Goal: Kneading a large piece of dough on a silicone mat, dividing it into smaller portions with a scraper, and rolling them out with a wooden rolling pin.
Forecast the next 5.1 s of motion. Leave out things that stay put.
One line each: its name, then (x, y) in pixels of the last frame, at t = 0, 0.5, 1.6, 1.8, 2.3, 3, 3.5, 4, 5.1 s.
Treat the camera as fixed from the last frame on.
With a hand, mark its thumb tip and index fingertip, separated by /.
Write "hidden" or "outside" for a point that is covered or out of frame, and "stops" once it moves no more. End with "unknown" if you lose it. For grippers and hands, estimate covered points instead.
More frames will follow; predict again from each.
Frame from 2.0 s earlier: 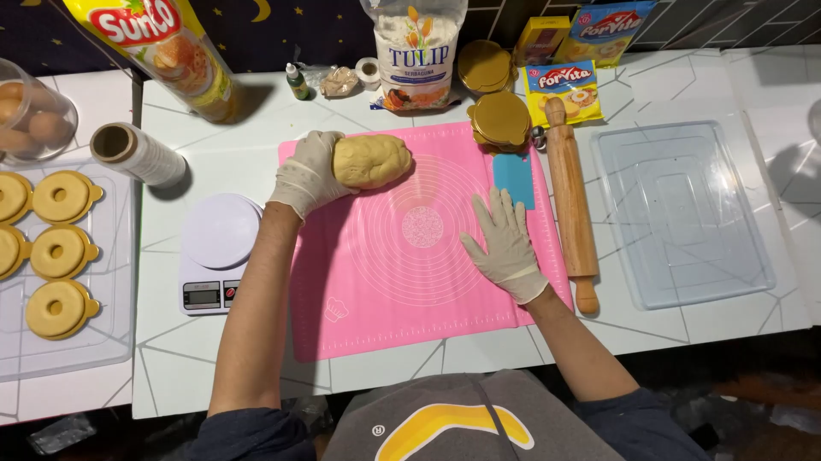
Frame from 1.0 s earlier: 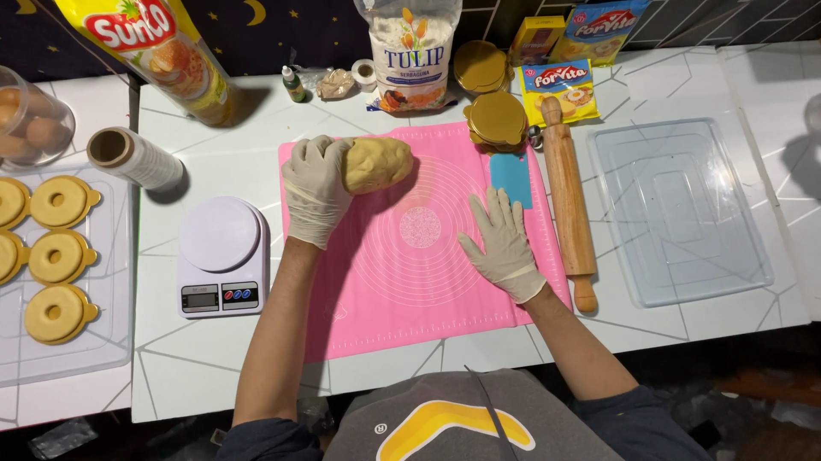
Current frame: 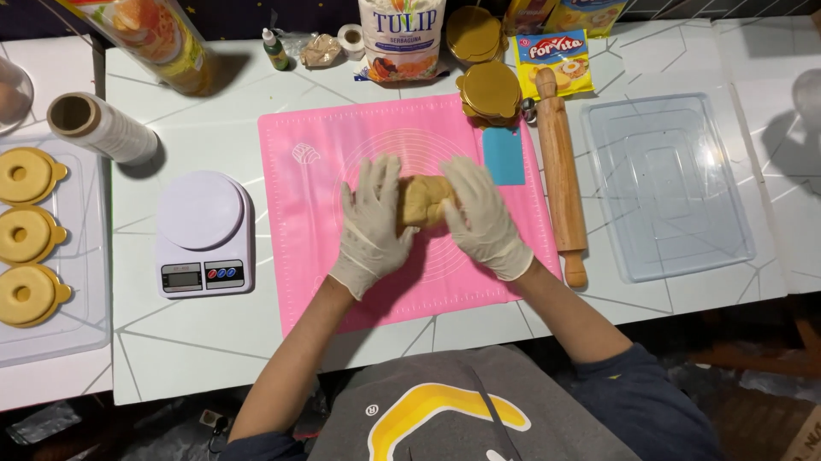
yellow dough lump: (413, 202) (404, 186) (401, 179) (402, 192) (406, 204) (411, 195) (413, 210) (408, 185) (408, 205)
left hand: (415, 228)/(394, 157) (397, 155)/(387, 121) (389, 148)/(388, 126) (395, 172)/(390, 142) (392, 247)/(382, 187) (404, 169)/(391, 138) (406, 245)/(387, 177) (401, 196)/(361, 165) (382, 154)/(386, 143)
right hand: (439, 201)/(439, 166) (398, 148)/(391, 130) (398, 142)/(391, 124) (403, 176)/(394, 146) (415, 244)/(411, 184) (405, 167)/(398, 156) (412, 244)/(419, 191) (443, 155)/(414, 154) (384, 138)/(369, 148)

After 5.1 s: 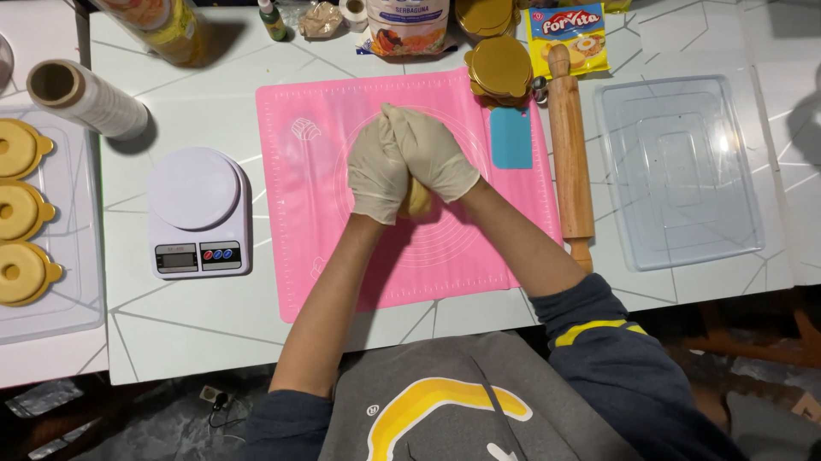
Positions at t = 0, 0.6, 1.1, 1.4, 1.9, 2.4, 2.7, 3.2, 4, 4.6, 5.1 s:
yellow dough lump: (413, 186) (408, 182) (417, 184) (418, 159) (417, 173) (417, 173) (419, 175) (412, 161) (416, 178) (413, 207) (416, 178)
left hand: (387, 131)/(392, 121) (412, 239)/(401, 118) (410, 216)/(411, 156) (394, 159)/(404, 112) (424, 168)/(403, 137) (402, 134)/(408, 109) (434, 241)/(415, 126) (438, 187)/(413, 141) (402, 188)/(403, 154) (421, 258)/(415, 177) (408, 153)/(402, 124)
right hand: (390, 114)/(374, 125) (418, 243)/(408, 115) (413, 206)/(412, 165) (418, 187)/(403, 124) (417, 169)/(405, 150) (425, 127)/(408, 114) (427, 154)/(413, 129) (411, 132)/(422, 140) (398, 183)/(409, 147) (406, 228)/(406, 175) (406, 139)/(400, 141)

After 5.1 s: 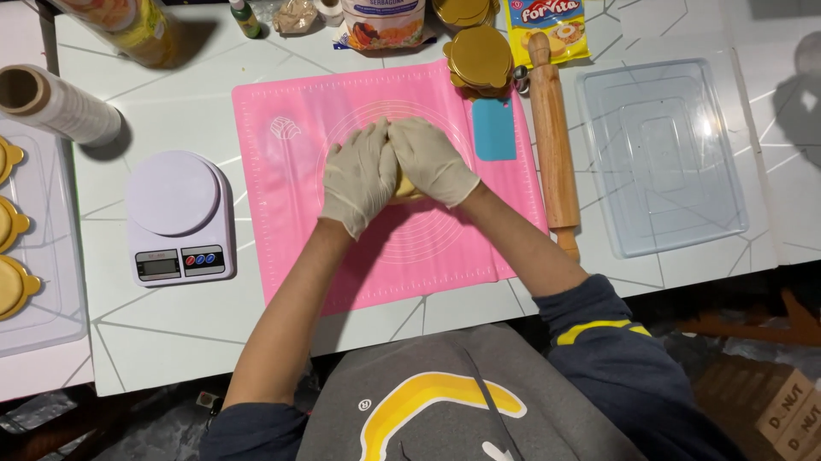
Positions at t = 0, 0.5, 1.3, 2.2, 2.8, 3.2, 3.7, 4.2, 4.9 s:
yellow dough lump: (402, 174) (400, 170) (408, 175) (403, 175) (349, 104) (327, 103) (315, 114) (311, 122) (318, 120)
blue plastic dough scraper: (494, 129) (494, 129) (503, 131) (479, 158) (478, 159) (478, 157) (474, 157) (470, 161) (468, 161)
left hand: (392, 149)/(384, 120) (417, 211)/(392, 123) (415, 210)/(395, 134) (419, 225)/(398, 139) (370, 130)/(338, 78) (356, 141)/(318, 48) (371, 113)/(331, 56) (370, 118)/(324, 97) (345, 106)/(327, 70)
right hand: (389, 135)/(383, 137) (398, 141)/(393, 128) (474, 143)/(525, 114) (485, 148)/(499, 125) (489, 151)/(495, 129) (489, 150)/(495, 127) (485, 148)/(493, 128) (483, 151)/(486, 130) (479, 151)/(481, 130)

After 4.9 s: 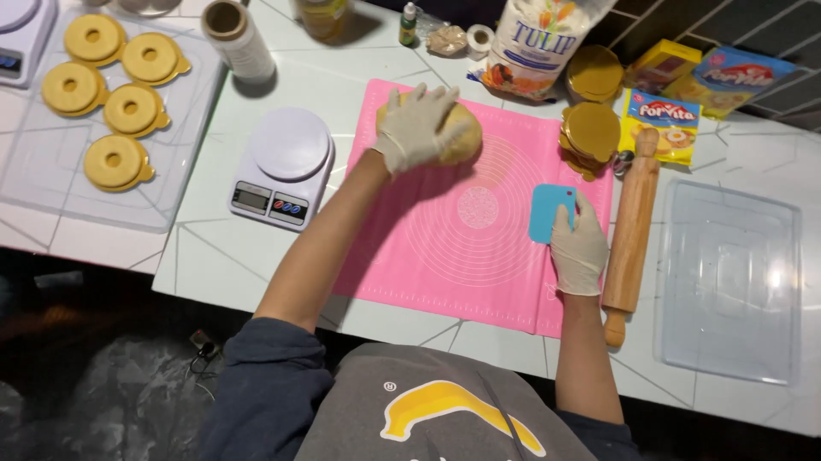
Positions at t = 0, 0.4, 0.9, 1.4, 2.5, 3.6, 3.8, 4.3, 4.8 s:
yellow dough lump: (432, 131) (443, 134) (455, 128) (469, 163) (485, 214) stops
blue plastic dough scraper: (553, 214) (556, 215) (556, 215) (587, 213) (647, 221) stops
wooden rolling pin: (631, 236) (631, 236) (631, 236) (631, 236) (636, 222) (463, 227) (461, 230) (460, 216) (473, 174)
left hand: (461, 127)/(457, 92) (465, 132)/(455, 90) (456, 163)/(453, 109) (500, 176)/(445, 144) (491, 242)/(507, 173) (441, 217)/(442, 175) (443, 230)/(436, 181) (447, 203)/(440, 157) (479, 113)/(472, 70)
right hand: (567, 209)/(573, 192) (574, 210)/(562, 205) (574, 213)/(584, 196) (609, 216)/(626, 196) (609, 249)/(644, 249) (506, 252)/(512, 218) (499, 252)/(511, 215) (511, 233)/(518, 201) (539, 139)/(553, 111)

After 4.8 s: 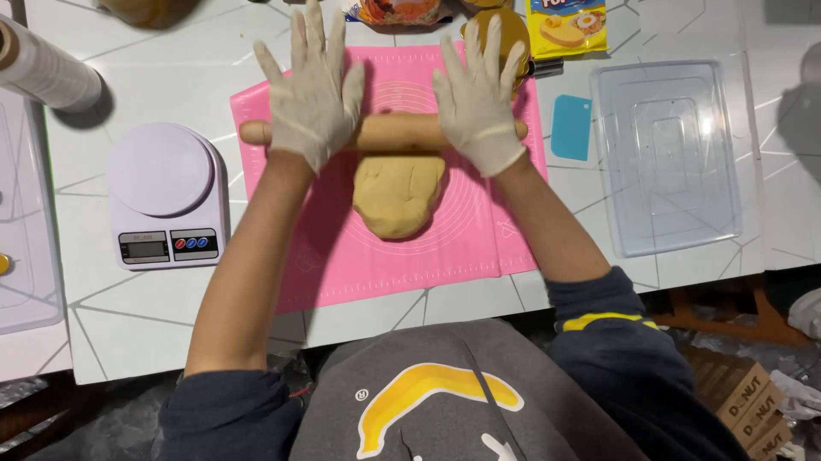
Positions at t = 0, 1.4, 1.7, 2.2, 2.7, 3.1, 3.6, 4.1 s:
wooden rolling pin: (385, 132) (389, 194) (387, 170) (389, 211) (394, 235) (416, 199) (595, 142) (580, 155)
left hand: (362, 63)/(337, 11) (363, 214)/(353, 163) (365, 156)/(363, 134) (380, 220)/(374, 186) (369, 253)/(370, 219) (331, 230)/(307, 180) (422, 186)/(363, 168) (403, 169)/(369, 177)
right hand: (439, 73)/(445, 34) (447, 222)/(445, 182) (431, 147)/(426, 116) (449, 215)/(444, 176) (436, 255)/(440, 214) (452, 257)/(466, 219) (574, 189)/(597, 184) (513, 171)/(532, 140)

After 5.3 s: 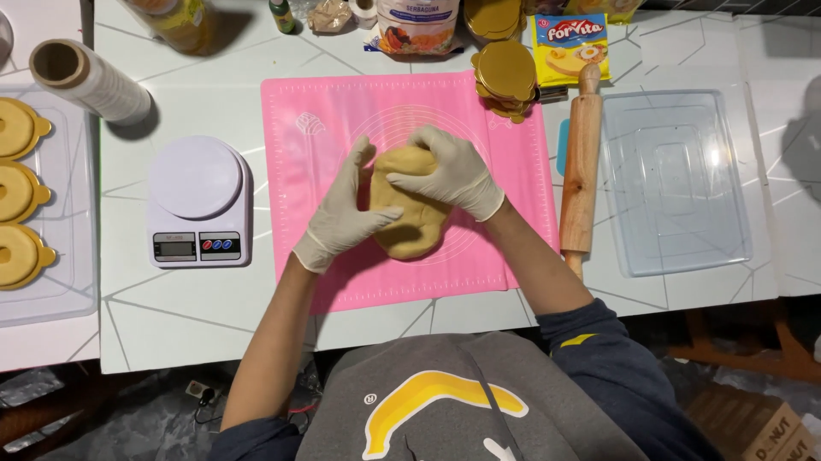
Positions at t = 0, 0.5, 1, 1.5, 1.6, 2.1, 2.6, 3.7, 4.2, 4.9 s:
yellow dough lump: (409, 202) (388, 194) (330, 106) (346, 101) (353, 102) (341, 107) (339, 108) stops
blue plastic dough scraper: (563, 147) (563, 147) (563, 147) (563, 147) (563, 147) (563, 147) (563, 147) (588, 160) (577, 247) (536, 299)
wooden rolling pin: (581, 175) (581, 175) (581, 175) (581, 175) (581, 175) (586, 176) (628, 133) (653, 152) (621, 142) (611, 138)
left hand: (400, 219)/(363, 142) (382, 236)/(374, 202) (297, 78)/(278, 96) (388, 151)/(353, 56) (387, 159)/(355, 59) (386, 113)/(377, 59) (390, 109)/(377, 69) (604, 193)/(594, 126) (586, 277)/(576, 215) (535, 318)/(553, 304)
right hand: (390, 182)/(413, 150) (370, 168)/(402, 126) (367, 62)/(369, 57) (364, 102)/(364, 65) (372, 108)/(371, 71) (570, 162)/(592, 148) (614, 122)/(637, 101) (644, 162)/(648, 131) (606, 157)/(614, 146) (595, 151)/(597, 140)

